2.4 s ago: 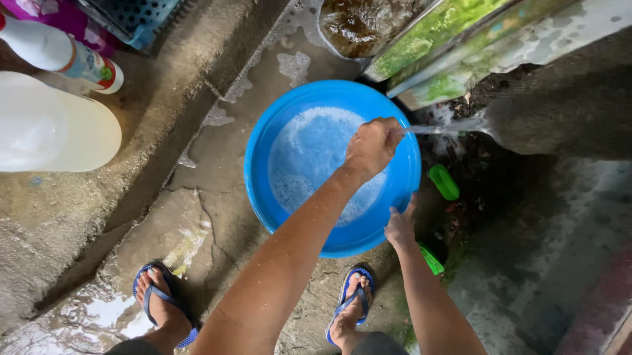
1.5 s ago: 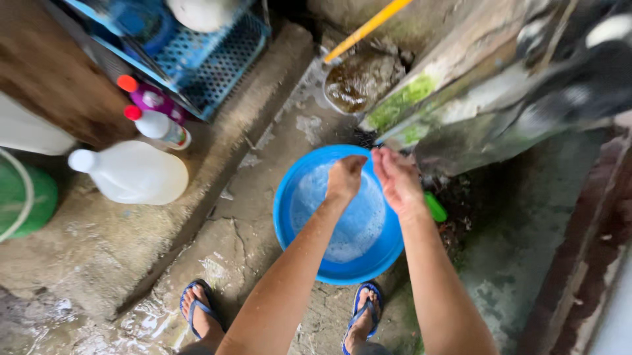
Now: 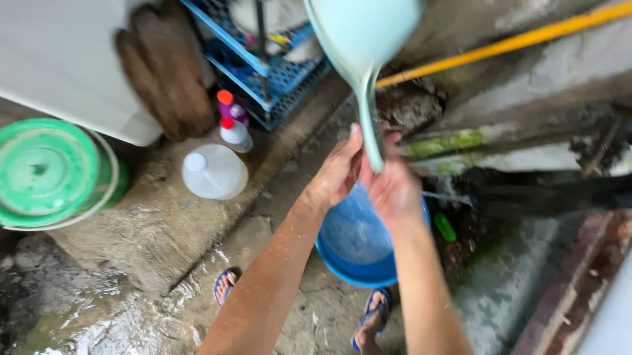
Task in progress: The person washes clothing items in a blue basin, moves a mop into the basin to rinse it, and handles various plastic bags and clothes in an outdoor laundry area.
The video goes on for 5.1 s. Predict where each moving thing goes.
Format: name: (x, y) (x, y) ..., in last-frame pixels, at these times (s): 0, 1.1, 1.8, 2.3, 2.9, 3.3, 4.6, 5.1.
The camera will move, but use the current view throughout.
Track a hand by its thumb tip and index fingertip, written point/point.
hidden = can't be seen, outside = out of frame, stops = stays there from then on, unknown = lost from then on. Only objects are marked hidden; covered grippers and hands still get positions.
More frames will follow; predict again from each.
pale green plastic water dipper: (363, 44) (401, 197) (405, 199) (410, 197) (419, 195) (412, 192) (166, 158) (198, 152)
green lidded bucket with white handle: (57, 176) (57, 176) (57, 176) (57, 176) (57, 176) (57, 176) (49, 141) (85, 188)
left hand: (359, 128)/(382, 138) (317, 230)/(316, 221) (323, 226)/(326, 219) (331, 225)/(334, 218) (326, 221)/(331, 215) (279, 217)/(281, 210) (110, 183)/(110, 171) (30, 197)/(30, 190)
right hand: (390, 159)/(381, 144) (397, 222)/(392, 229) (400, 223)/(394, 230) (403, 221)/(398, 227) (419, 219)/(404, 223) (405, 223)/(400, 227) (182, 211)/(184, 207) (204, 211)/(210, 194)

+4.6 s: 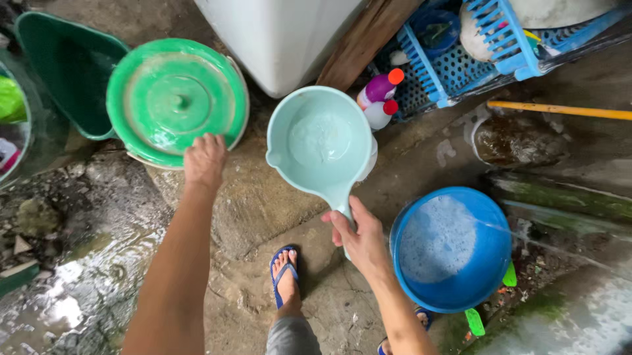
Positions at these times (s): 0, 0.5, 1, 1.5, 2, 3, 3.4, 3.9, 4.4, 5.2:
pale green plastic water dipper: (322, 150) (354, 150) (299, 136) (460, 216) (530, 225) (563, 234) (583, 235) (536, 242) (405, 236) (450, 232)
green lidded bucket with white handle: (178, 104) (194, 162) (202, 152) (194, 155) (214, 153) (230, 163) stops
left hand: (210, 159)/(213, 145) (132, 160)/(133, 153) (144, 160)/(140, 144) (151, 147)/(140, 144) (235, 195)/(229, 177) (527, 194)/(535, 189) (507, 190)/(492, 206) (392, 209)/(393, 204) (277, 196)/(272, 181) (355, 210)/(352, 198)
right hand: (333, 214)/(331, 209) (355, 218)/(358, 198) (323, 213)/(329, 186) (452, 253)/(444, 248) (511, 245)/(497, 240) (510, 257)/(493, 258) (517, 257)/(504, 255) (487, 270)/(481, 259) (379, 267)/(379, 252) (408, 272)/(417, 246)

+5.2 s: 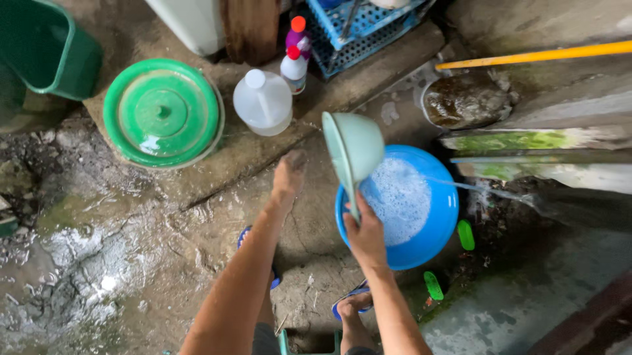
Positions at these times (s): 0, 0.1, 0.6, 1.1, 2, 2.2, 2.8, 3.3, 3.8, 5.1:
pale green plastic water dipper: (353, 151) (373, 154) (379, 170) (441, 126) hidden hidden hidden hidden hidden hidden
left hand: (304, 164)/(302, 152) (328, 177)/(324, 165) (363, 192)/(365, 193) (409, 163)/(407, 154) (397, 172)/(400, 167) (381, 178)/(383, 174) (401, 176)/(406, 165) (600, 179)/outside outside (334, 249)/(351, 233)
right hand: (347, 215)/(354, 189) (361, 217)/(370, 191) (469, 160)/(463, 152) (424, 197)/(420, 188) outside (450, 79)/(452, 66) (505, 195)/(515, 180) outside unknown

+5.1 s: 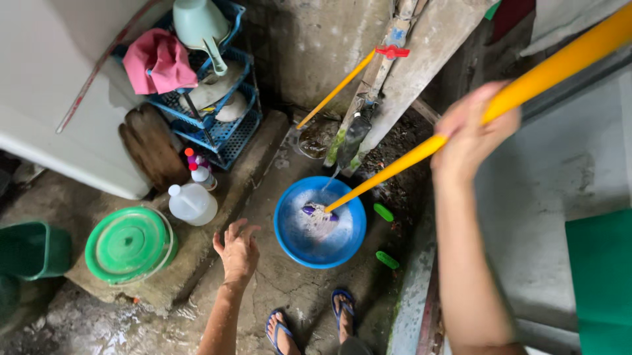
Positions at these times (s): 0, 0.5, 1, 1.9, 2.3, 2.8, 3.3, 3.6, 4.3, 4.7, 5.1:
string mop with yellow handle and purple grip: (444, 138) (407, 174) (390, 167) (413, 152) (392, 165) (386, 160) (392, 136) (342, 171) (387, 147) (417, 119) (354, 160)
left hand: (252, 241)/(257, 228) (247, 236)/(252, 221) (314, 182)/(301, 156) (300, 195)/(293, 173) (277, 211)/(275, 193) (282, 214)/(281, 198) (282, 217)/(279, 202) (298, 220)/(289, 198) (295, 220)/(292, 202) (291, 221)/(288, 204) (296, 223)/(293, 207)
right hand: (489, 90)/(470, 114) (377, 159)/(373, 173) (352, 162)/(354, 174) (391, 142)/(392, 156) (352, 160)/(352, 174) (358, 154)/(358, 167) (373, 126)/(375, 139) (309, 177)/(317, 185) (358, 145)/(359, 160) (419, 100)/(416, 109) (318, 168)/(324, 183)

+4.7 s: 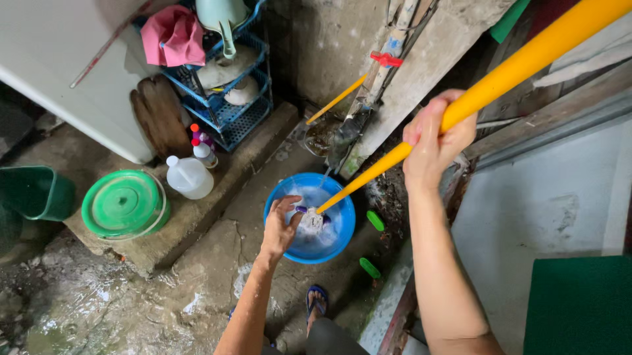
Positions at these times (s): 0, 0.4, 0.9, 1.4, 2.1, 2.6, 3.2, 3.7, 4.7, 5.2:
string mop with yellow handle and purple grip: (434, 125) (368, 162) (445, 133) (441, 134) (408, 146) (403, 144) (425, 150) (399, 162) (402, 151) (400, 167)
left hand: (300, 216)/(299, 199) (305, 219)/(304, 202) (301, 218)/(300, 203) (298, 220)/(299, 207) (302, 222)/(301, 208) (302, 221)/(301, 208) (300, 224)/(299, 212) (304, 231)/(303, 220) (300, 229)/(297, 219) (297, 224)/(296, 212)
right hand: (438, 107)/(435, 116) (332, 167)/(337, 181) (450, 111)/(448, 114) (447, 101)/(441, 118) (387, 136)/(383, 151) (380, 138)/(378, 150) (434, 125)/(429, 139) (367, 160)/(365, 171) (377, 143)/(375, 155) (370, 154)/(368, 171)

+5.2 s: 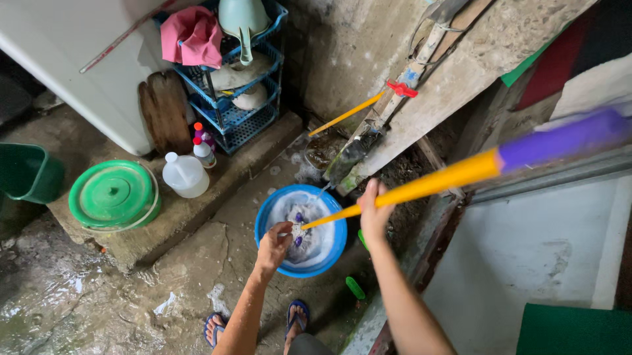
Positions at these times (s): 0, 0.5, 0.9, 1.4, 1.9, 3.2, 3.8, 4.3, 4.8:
string mop with yellow handle and purple grip: (400, 193) (437, 161) (390, 181) (447, 152) (424, 164) (433, 163) (413, 179) (411, 200) (421, 160)
left hand: (289, 236)/(289, 224) (287, 238)/(287, 226) (288, 239)/(288, 227) (289, 240)/(288, 230) (287, 243)/(286, 233) (279, 248)/(277, 236) (280, 249)/(278, 237) (280, 245)/(280, 238) (269, 250)/(269, 240)
right hand: (372, 177)/(368, 193) (457, 144)/(445, 149) (354, 178)/(356, 193) (463, 121)/(461, 133) (419, 140)/(413, 161) (436, 141)/(430, 151) (397, 167)/(387, 183) (381, 189)/(374, 201) (424, 140)/(413, 162)

